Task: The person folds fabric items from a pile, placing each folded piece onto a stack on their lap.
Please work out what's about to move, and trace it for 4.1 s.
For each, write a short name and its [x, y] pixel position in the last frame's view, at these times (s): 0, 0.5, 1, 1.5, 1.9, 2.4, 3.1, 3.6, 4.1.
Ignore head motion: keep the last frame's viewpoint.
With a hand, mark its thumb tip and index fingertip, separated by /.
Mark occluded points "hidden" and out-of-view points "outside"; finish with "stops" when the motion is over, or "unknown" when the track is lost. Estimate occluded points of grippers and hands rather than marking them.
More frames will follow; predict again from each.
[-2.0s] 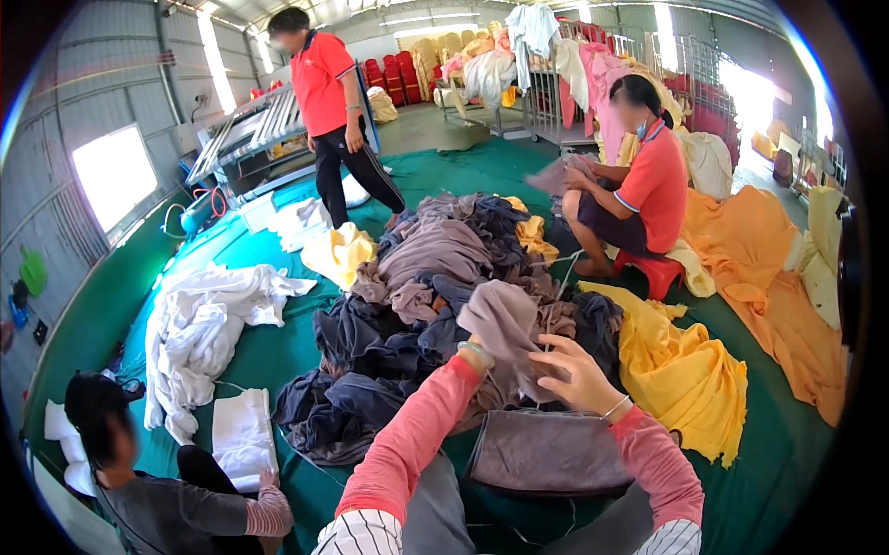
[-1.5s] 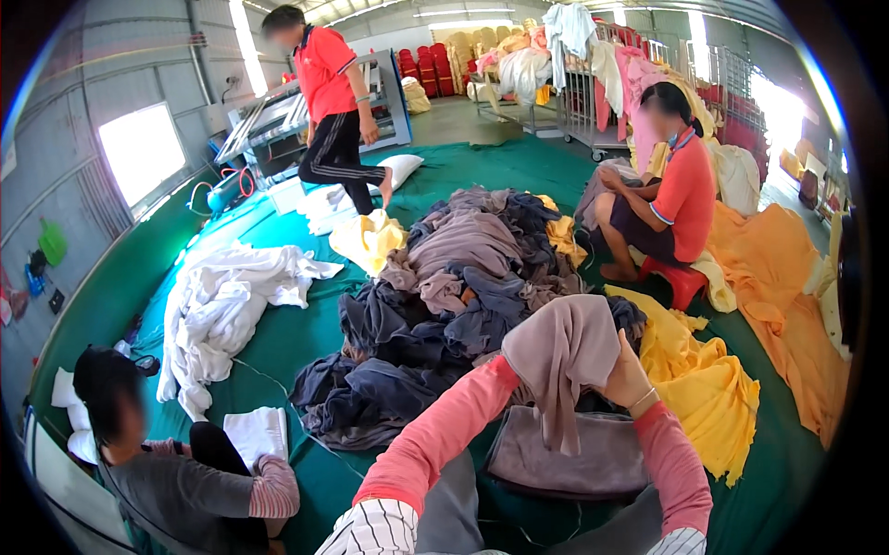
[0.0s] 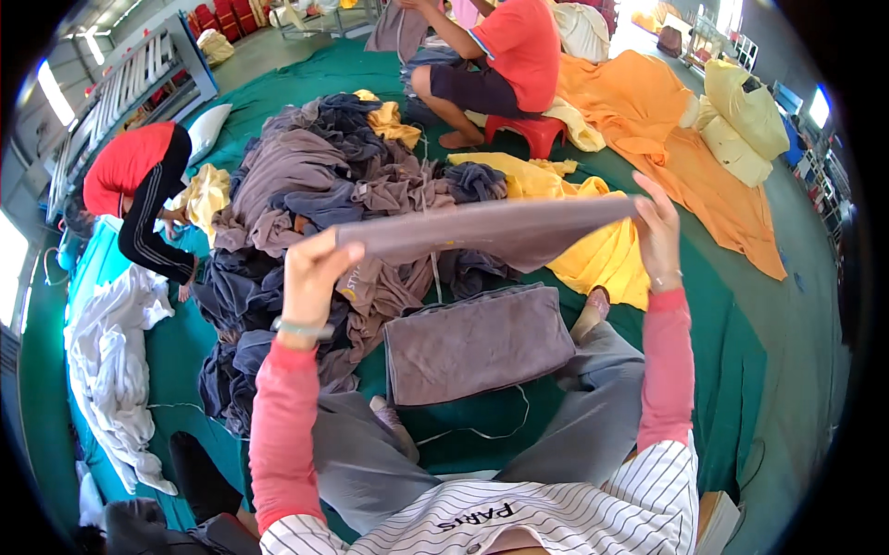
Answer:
brown towel with yellow logo: [489, 232] [493, 330] [488, 312] [476, 353] stops
dark blue towel: [256, 352] [256, 352] [256, 352] [256, 352] [256, 352] [267, 353] [440, 234] [344, 207] [321, 204]
left hand: [365, 256]/[369, 242] [409, 333]/[412, 328] [393, 327]/[408, 287] [442, 373]/[440, 331] [426, 340]/[409, 304] [309, 332]/[306, 331] [376, 181]/[411, 167] [305, 172]/[331, 144] [202, 209]/[253, 147]
right hand: [640, 204]/[638, 181] [590, 291]/[587, 274] [575, 307]/[576, 276] [527, 358]/[517, 312] [528, 353]/[521, 309] [527, 317]/[523, 281] [471, 307]/[456, 285] [434, 276]/[426, 258] [425, 226]/[406, 223]

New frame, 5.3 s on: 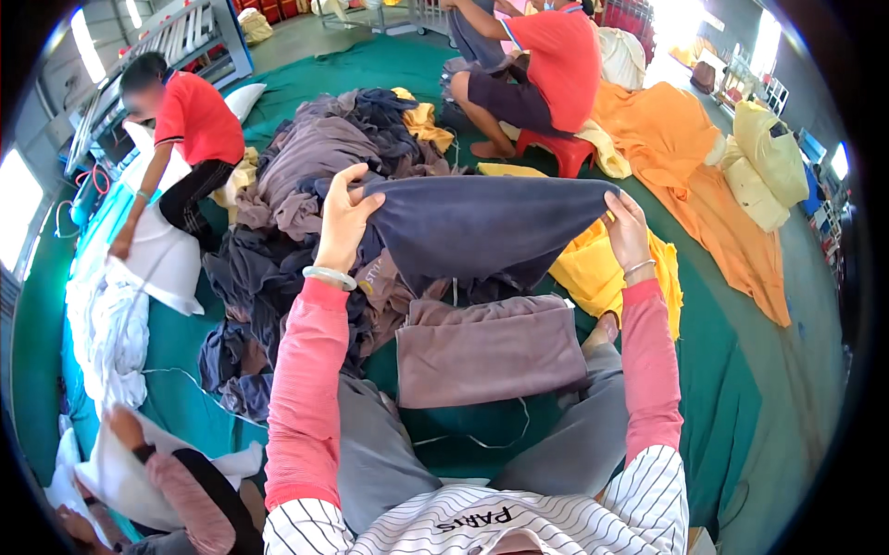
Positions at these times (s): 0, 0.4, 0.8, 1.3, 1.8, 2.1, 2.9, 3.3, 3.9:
dark blue towel: [483, 226] [519, 240] [521, 345] [515, 319] [495, 345] stops
brown towel with STYLE logo: [381, 287] [381, 287] [381, 287] [381, 287] [381, 287] [381, 287] [387, 285] [352, 280] [489, 219]
left hand: [380, 197]/[370, 177] [405, 227]/[390, 216] [421, 399]/[413, 381] [433, 326]/[430, 281] [442, 394]/[439, 342] [473, 382]/[472, 324] [383, 301]/[358, 284] [345, 270]/[324, 265] [497, 222]/[503, 211]
right hand: [609, 196]/[604, 187] [652, 213]/[648, 211] [646, 350]/[643, 355] [597, 314]/[593, 297] [557, 352]/[563, 321] [522, 360]/[526, 319] unknown

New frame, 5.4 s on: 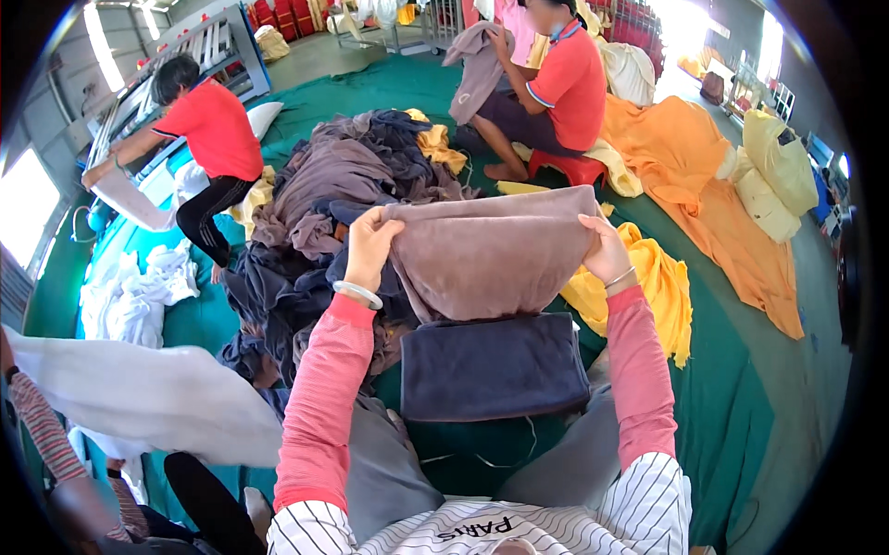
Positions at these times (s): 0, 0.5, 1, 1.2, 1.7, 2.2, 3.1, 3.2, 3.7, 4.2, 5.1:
brown towel with STYLE logo: [492, 254] [512, 261] [545, 303] [532, 370] [518, 344] [499, 374] stops
brown towel with faint logo: [333, 172] [333, 172] [333, 172] [333, 172] [333, 172] [333, 172] [333, 172] [344, 176] [364, 244] [380, 306] [489, 261]
plain brown towel: hidden hidden hidden hidden hidden hidden hidden hidden [317, 263] [323, 300] [398, 322]
left hand: [400, 226]/[406, 216] [405, 220]/[407, 195] [410, 333]/[403, 330] [407, 425]/[410, 418] [451, 342]/[446, 296] [413, 375]/[413, 342] [348, 202]/[320, 163] [338, 214]/[315, 178] [352, 292]/[353, 283] [381, 319]/[382, 309] [455, 233]/[471, 223]
right hand: [585, 219]/[577, 196] [626, 230]/[625, 206] [695, 298]/[691, 265] [660, 379]/[650, 350] [596, 347]/[597, 328] [575, 375]/[583, 340] [561, 402]/[549, 361] [560, 402]/[546, 362] [557, 395]/[542, 358] [543, 381]/[534, 351] [545, 229]/[545, 224]

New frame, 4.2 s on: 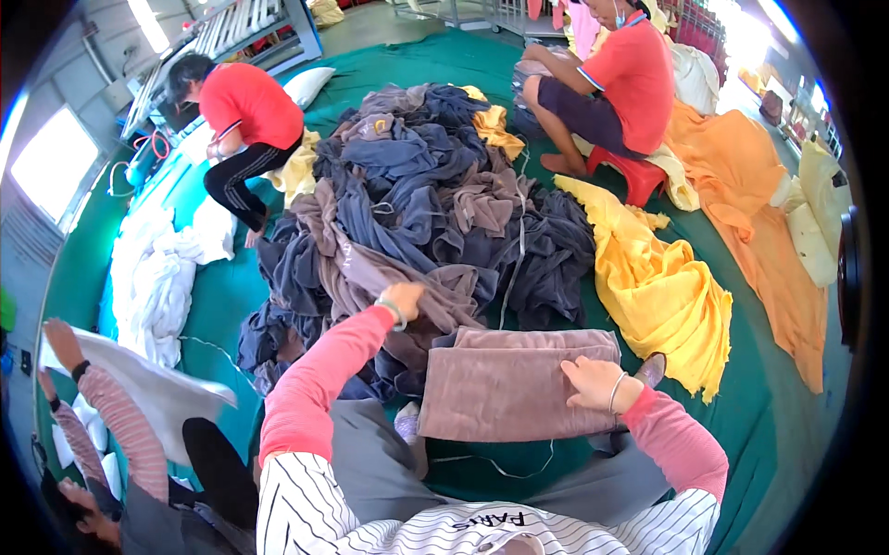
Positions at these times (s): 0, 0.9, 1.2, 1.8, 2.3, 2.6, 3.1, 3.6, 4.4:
brown towel with faint logo: [417, 296] [539, 274] [528, 278] [510, 272] [543, 266] [545, 271] [540, 283] [555, 276] [550, 363]
plain brown towel: [358, 282] [432, 338] stops
left hand: [417, 308]/[419, 297] [508, 239]/[527, 229] [494, 220]/[536, 222] [515, 276]/[517, 232] [436, 228]/[442, 227] [455, 217]/[469, 217] [432, 216]/[430, 225] [442, 196]/[454, 212] [474, 371]/[459, 328]
right hand: [571, 403]/[568, 370] [604, 244]/[603, 238] [578, 248]/[571, 234] [549, 274]/[524, 282] [654, 222]/[650, 214] [640, 250]/[639, 215] [658, 254]/[659, 231] [686, 251]/[685, 230] [644, 371]/[642, 348]

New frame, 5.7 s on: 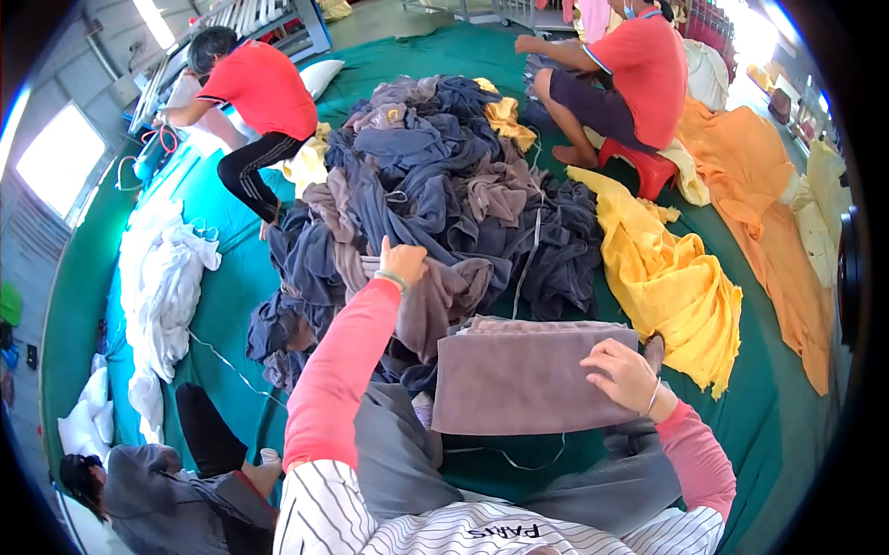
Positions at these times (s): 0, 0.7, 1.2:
plain brown towel: [433, 294] [551, 247] [522, 254]
left hand: [426, 267]/[420, 262] [554, 267]/[549, 248] [515, 211]/[523, 205]
right hand: [593, 381]/[589, 367] [578, 237]/[562, 227] [597, 236]/[585, 237]

